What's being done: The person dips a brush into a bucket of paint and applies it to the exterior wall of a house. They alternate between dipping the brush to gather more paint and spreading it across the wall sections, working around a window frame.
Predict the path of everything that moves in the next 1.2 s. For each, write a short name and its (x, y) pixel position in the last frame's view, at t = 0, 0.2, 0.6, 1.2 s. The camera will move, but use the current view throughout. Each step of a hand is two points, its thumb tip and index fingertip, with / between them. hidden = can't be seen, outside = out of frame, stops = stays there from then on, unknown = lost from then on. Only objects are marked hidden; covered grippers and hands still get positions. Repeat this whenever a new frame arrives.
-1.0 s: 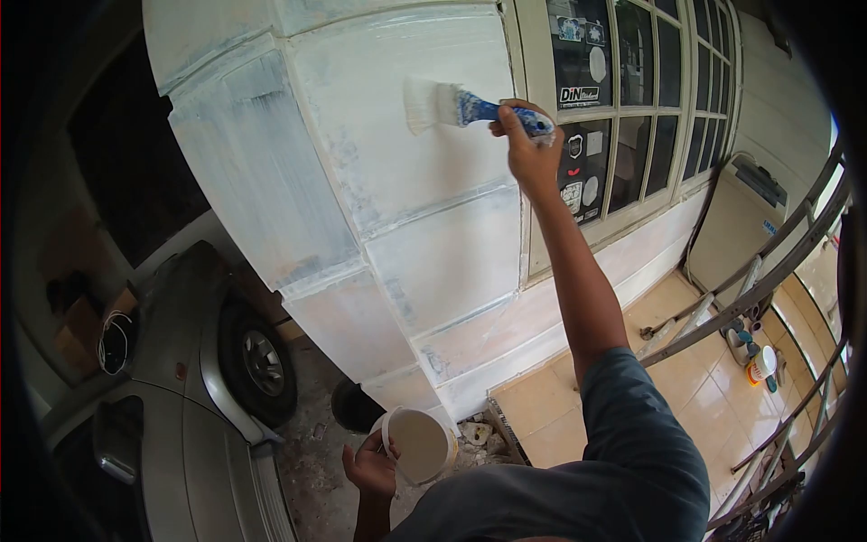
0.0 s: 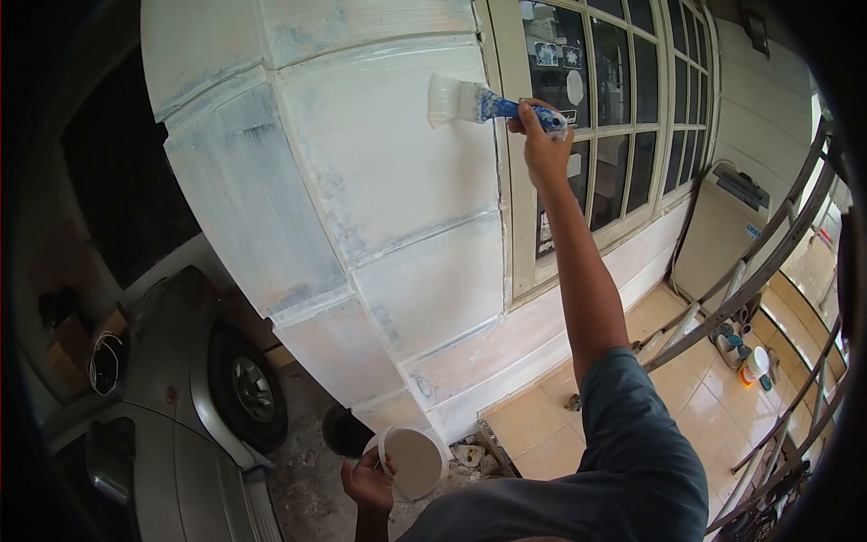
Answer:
blue-handled paintbrush: (493, 106) (549, 105) (423, 95) (555, 113)
left hand: (340, 459)/(383, 446) (344, 456)/(387, 444) (344, 457)/(388, 446) (365, 443)/(359, 428)
right hand: (521, 105)/(518, 104) (575, 105)/(572, 104) (465, 87)/(459, 88) (591, 129)/(584, 127)

